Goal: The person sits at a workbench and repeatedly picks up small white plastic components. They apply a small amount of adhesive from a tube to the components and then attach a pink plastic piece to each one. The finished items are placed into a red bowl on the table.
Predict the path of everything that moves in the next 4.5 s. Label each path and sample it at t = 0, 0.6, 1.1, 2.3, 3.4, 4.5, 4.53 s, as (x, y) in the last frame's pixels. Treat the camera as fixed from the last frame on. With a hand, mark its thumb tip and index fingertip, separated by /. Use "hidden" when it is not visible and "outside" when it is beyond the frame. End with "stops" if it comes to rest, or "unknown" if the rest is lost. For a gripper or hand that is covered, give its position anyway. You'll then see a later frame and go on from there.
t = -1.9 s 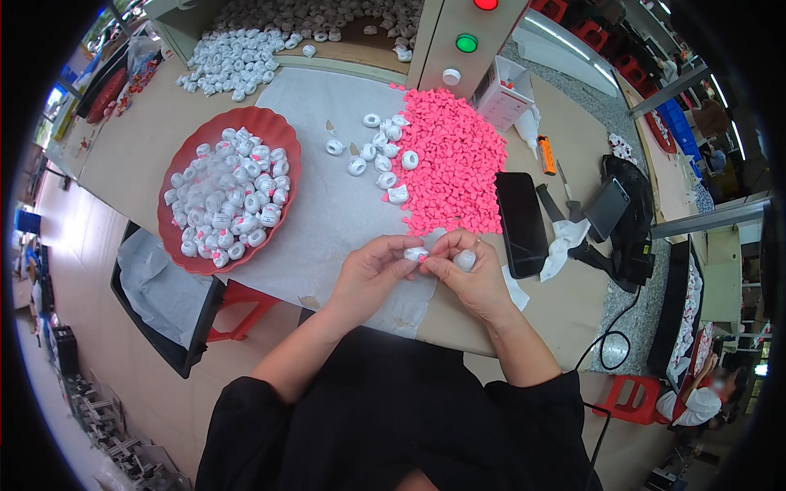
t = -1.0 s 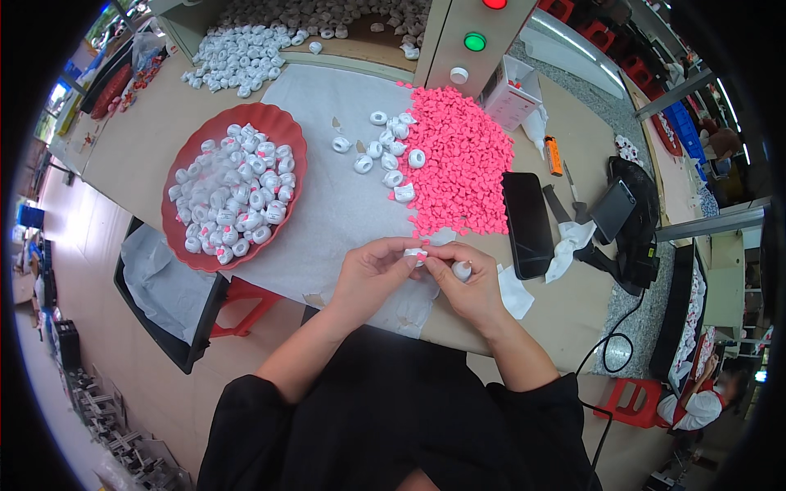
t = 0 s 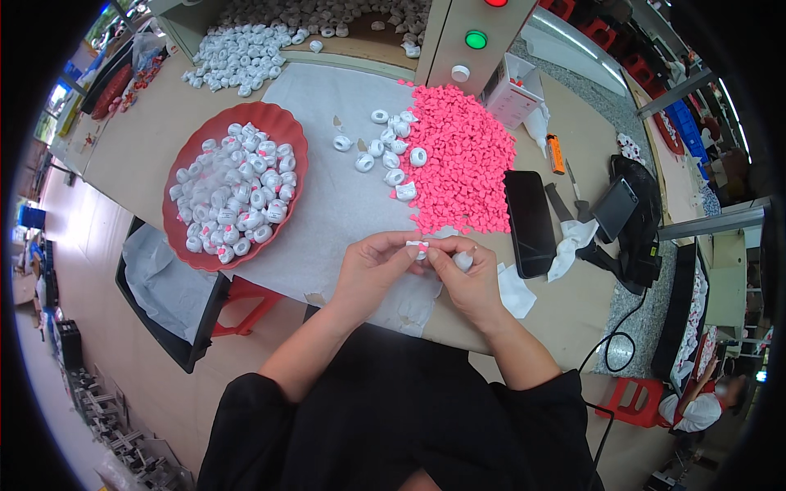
translucent glue bottle: (463, 259) (461, 256) (460, 262) (488, 242) (475, 249) stops
white plastic ring component: (405, 191) (405, 191) (405, 191) (408, 238) stops
left hand: (415, 250)/(423, 237) (418, 252)/(425, 237) (405, 249)/(409, 229) (414, 249)/(412, 220) (414, 252)/(411, 227) stops
right hand: (430, 255)/(426, 248) (430, 252)/(426, 248) (429, 256)/(428, 243) (487, 243)/(488, 226) (463, 255)/(476, 237) (455, 259)/(476, 239) (455, 259)/(476, 239)

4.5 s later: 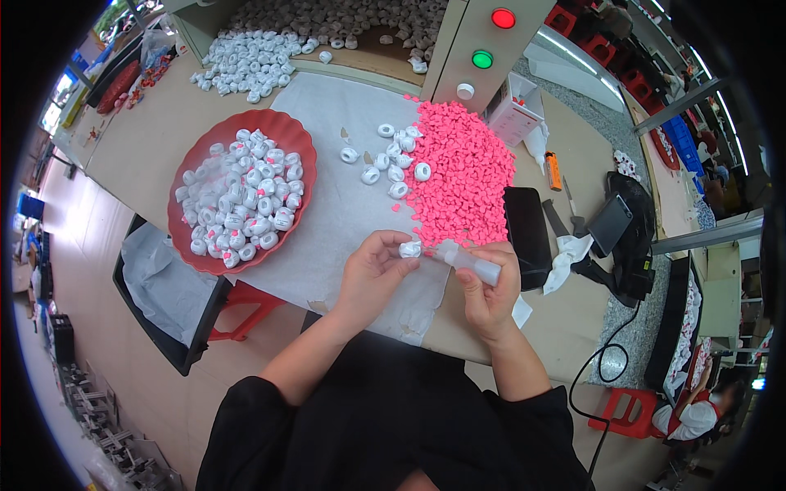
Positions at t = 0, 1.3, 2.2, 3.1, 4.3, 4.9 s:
translucent glue bottle: (475, 266) (473, 268) (508, 238) (498, 264) (463, 272) (459, 280)
white plastic ring component: (410, 249) (411, 251) (415, 274) (415, 257) (418, 271) (416, 265)
left hand: (416, 261)/(412, 239) (417, 263)/(412, 240) (417, 285)/(415, 265) (420, 269)/(417, 247) (417, 274)/(426, 260) (417, 270)/(423, 256)
right hand: (456, 271)/(477, 252) (455, 273)/(474, 254) (490, 252)/(512, 222) (466, 261)/(467, 252) (430, 272)/(431, 266) (429, 274)/(427, 265)

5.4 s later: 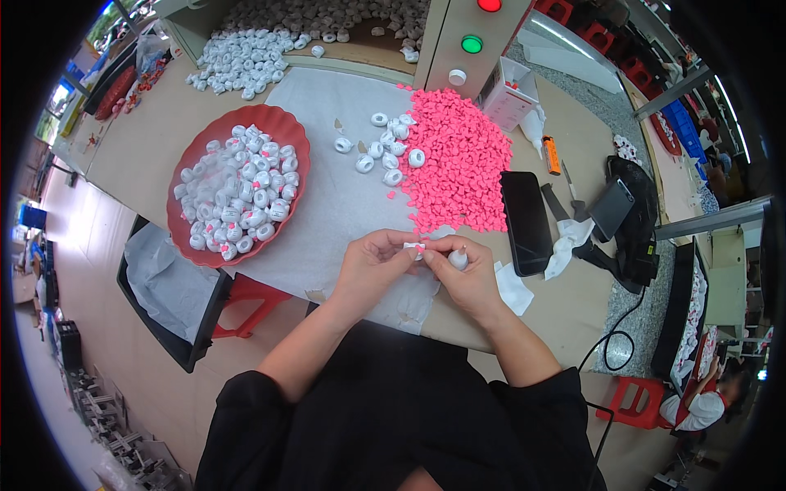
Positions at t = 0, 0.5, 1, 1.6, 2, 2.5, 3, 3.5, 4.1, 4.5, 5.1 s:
translucent glue bottle: (458, 259) (461, 247) (453, 262) (451, 271) (447, 275) (464, 240) (478, 228) (477, 244) (469, 252) stops
white plastic ring component: (393, 177) (393, 177) (393, 177) (393, 177) (393, 177) (393, 177) (388, 184) (402, 242) stops
left hand: (413, 250)/(421, 240) (413, 247)/(423, 235) (414, 254)/(422, 236) (415, 257)/(424, 236) (412, 261)/(422, 241) (296, 184)/(288, 167) (397, 197)/(388, 185) (406, 254)/(405, 227) stops
right hand: (428, 256)/(425, 253) (429, 247)/(425, 246) (425, 255)/(424, 249) (426, 259)/(424, 251) (424, 264)/(425, 253) (461, 232)/(459, 221) (491, 221)/(482, 207) (473, 245)/(478, 231) (460, 258)/(471, 242) (459, 257)/(470, 243) (452, 263)/(469, 243)

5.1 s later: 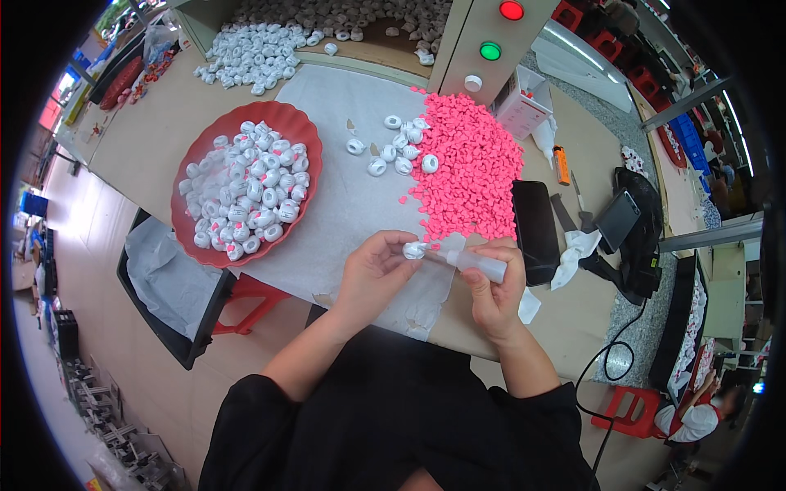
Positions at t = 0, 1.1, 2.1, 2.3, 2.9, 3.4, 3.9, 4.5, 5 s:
translucent glue bottle: (479, 264) (479, 267) (502, 238) (507, 244) (483, 247) (486, 248) (471, 265) (463, 267) (459, 270)
left hand: (417, 262)/(415, 239) (415, 261)/(413, 237) (419, 270)/(419, 249) (417, 272)/(416, 251) (411, 264)/(408, 241) (412, 264)/(410, 242) (412, 262)/(418, 243) stops
right hand: (462, 271)/(480, 252) (463, 272)/(482, 254) (491, 243)/(504, 225) (485, 244)/(491, 230) (477, 244)/(478, 238) (472, 245)/(470, 234) (435, 262)/(431, 249) (427, 265)/(428, 255) (426, 263)/(423, 253)

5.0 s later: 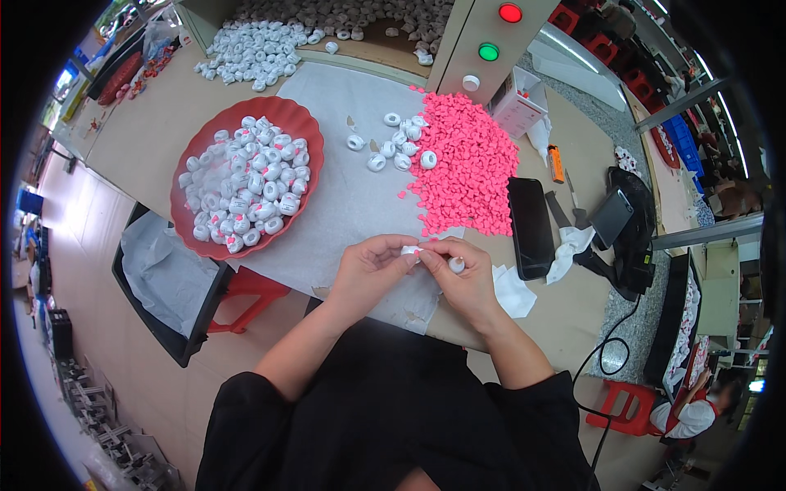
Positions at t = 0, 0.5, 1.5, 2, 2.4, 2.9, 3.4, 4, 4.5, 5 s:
translucent glue bottle: (457, 264) (448, 277) (457, 264) (450, 277) (449, 277) (461, 236) (491, 229) (476, 251) stops
white plastic ring component: (376, 162) (376, 162) (376, 162) (376, 162) (376, 162) (376, 162) (409, 229) (409, 240) stops
left hand: (411, 260)/(418, 243) (408, 260)/(417, 247) (410, 250)/(418, 236) (408, 257)/(418, 243) (409, 256)/(418, 241) (351, 181)/(347, 162) (405, 233)/(408, 212) (412, 250)/(412, 229) stops
right hand: (424, 257)/(421, 247) (424, 265)/(424, 256) (425, 255)/(421, 244) (425, 264)/(423, 253) (426, 264)/(424, 251) (462, 236)/(457, 216) (493, 233)/(496, 214) (467, 255)/(477, 240) (463, 257)/(474, 242) (460, 259)/(476, 241)

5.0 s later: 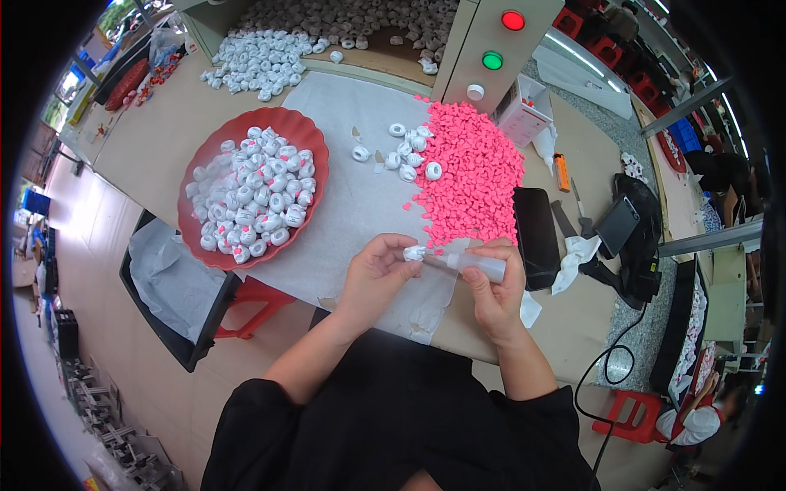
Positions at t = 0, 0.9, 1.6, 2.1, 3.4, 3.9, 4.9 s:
translucent glue bottle: (478, 265) (477, 269) (477, 272) (478, 272) (508, 234) (489, 271) (475, 271)
white plastic ring component: (414, 253) (413, 251) (413, 252) (414, 252) (399, 243) (417, 251) (428, 264)
left hand: (418, 266)/(415, 245) (416, 265)/(413, 243) (416, 265)/(415, 242) (418, 265)/(415, 243) (404, 257)/(399, 235) (421, 262)/(415, 241) (425, 269)/(435, 251)
right hand: (464, 270)/(480, 252) (459, 274)/(479, 257) (460, 275)/(480, 257) (460, 276)/(480, 259) (513, 227)/(501, 211) (471, 266)/(470, 256) (440, 269)/(443, 260)

